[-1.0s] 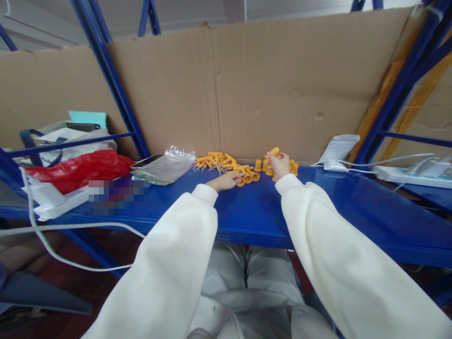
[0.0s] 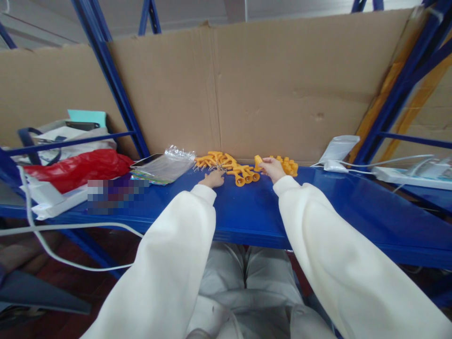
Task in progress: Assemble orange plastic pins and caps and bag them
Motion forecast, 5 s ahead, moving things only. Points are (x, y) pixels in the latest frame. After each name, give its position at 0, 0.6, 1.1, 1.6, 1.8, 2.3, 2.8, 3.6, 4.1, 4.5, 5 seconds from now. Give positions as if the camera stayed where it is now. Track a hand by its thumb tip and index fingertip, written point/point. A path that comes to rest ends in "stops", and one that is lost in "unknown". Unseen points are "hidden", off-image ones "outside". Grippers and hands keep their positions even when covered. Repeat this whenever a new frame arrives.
orange T-shaped pin: hidden hidden hidden (223, 155) (223, 157) (224, 159) (228, 147) (237, 152) (237, 157) (234, 149) (224, 149)
left hand: (223, 179)/(227, 172) (221, 172)/(225, 167) (222, 162)/(224, 161) (222, 164)/(223, 163) (222, 165)/(224, 164) (223, 163)/(225, 164) (224, 154)/(225, 156) (232, 157)/(231, 159) (231, 160)/(232, 160) (226, 156)/(231, 151) (233, 162)/(225, 150)

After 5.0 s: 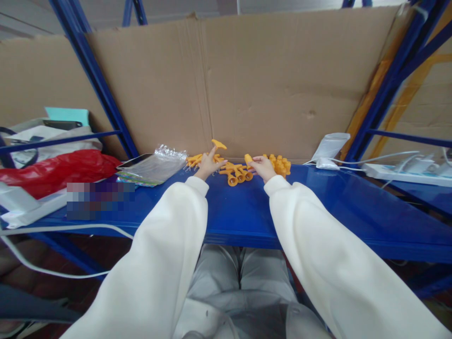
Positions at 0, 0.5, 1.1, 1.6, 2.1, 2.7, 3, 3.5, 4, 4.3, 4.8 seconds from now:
orange plastic cap: (249, 160) (250, 161) (242, 158) (238, 159) (239, 155) (240, 154) (244, 150) (247, 150) (245, 162) (243, 161) (247, 165)
orange T-shaped pin: (215, 148) (206, 144) (204, 153) (211, 155) (220, 157) (224, 166) (224, 167) (226, 165) (218, 161) stops
left hand: (225, 161)/(216, 149) (208, 148)/(204, 141) (226, 156)/(225, 155) (228, 163)/(231, 162) (231, 171)/(237, 160) (222, 170)/(225, 168) (228, 166)/(232, 166) (228, 169)/(230, 164) (216, 164)/(219, 159) (214, 166)/(217, 160) (213, 167)/(216, 160)
right hand: (246, 162)/(251, 160) (246, 162)/(251, 160) (234, 161)/(240, 160) (229, 164)/(237, 162) (233, 159)/(239, 158) (234, 155)/(242, 158) (239, 148)/(247, 155) (242, 145)/(247, 153) (239, 167)/(242, 160) (241, 167)/(240, 159) (249, 169)/(242, 163)

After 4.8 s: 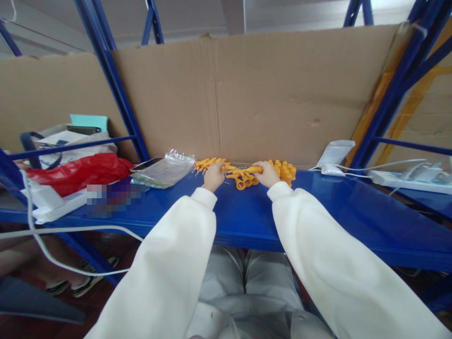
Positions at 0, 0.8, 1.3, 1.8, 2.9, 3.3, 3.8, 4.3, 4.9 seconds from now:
right hand: (256, 174)/(250, 168) (249, 167)/(249, 158) (248, 158)/(252, 171) (246, 161)/(252, 166) (247, 160)/(250, 164) (247, 158)/(255, 170) (245, 163)/(252, 165) (245, 162)/(251, 163) (245, 162)/(251, 168)

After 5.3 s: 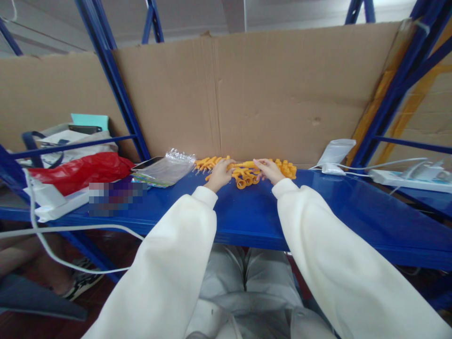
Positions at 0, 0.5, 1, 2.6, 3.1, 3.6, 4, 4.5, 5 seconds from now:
orange plastic cap: (249, 165) (249, 164) (249, 164) (244, 173) (250, 175) (252, 177) (254, 178) stops
orange T-shaped pin: (233, 166) (233, 165) (233, 163) (233, 168) (240, 171) (244, 171) stops
left hand: (231, 168)/(236, 163) (231, 167)/(235, 163) (230, 167)/(234, 162) (229, 170)/(234, 169) (237, 172)/(243, 171) unknown
right hand: (248, 158)/(252, 164) (249, 157)/(254, 169) (248, 158)/(253, 166) (255, 171)/(251, 162) (258, 176)/(249, 175) unknown

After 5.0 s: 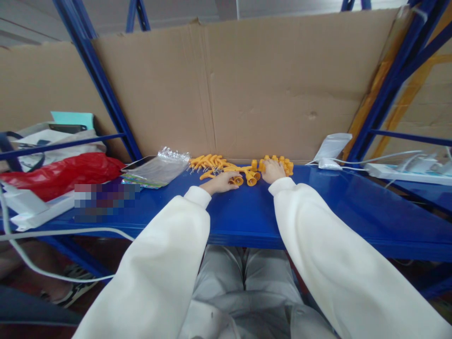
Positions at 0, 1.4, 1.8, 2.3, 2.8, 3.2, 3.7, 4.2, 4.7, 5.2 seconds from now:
orange plastic cap: (263, 166) (254, 158) (258, 152) (255, 159) (255, 167) (254, 166) (247, 165) stops
orange T-shaped pin: (206, 175) hidden (208, 173) (231, 166) (229, 167) (229, 167) (231, 167) (227, 166) stops
left hand: (238, 187)/(243, 178) (206, 180)/(209, 178) (210, 177)/(213, 172) (227, 170)/(228, 167) (224, 170)/(224, 166) (224, 169)/(225, 166) (228, 171)/(230, 168) stops
right hand: (265, 170)/(261, 163) (255, 160)/(254, 154) (258, 145)/(261, 147) (250, 159)/(255, 160) (259, 171)/(254, 165) (256, 171)/(253, 165) (248, 169)/(241, 162) (245, 162)/(252, 162) (245, 154)/(251, 162) (245, 155)/(250, 162)

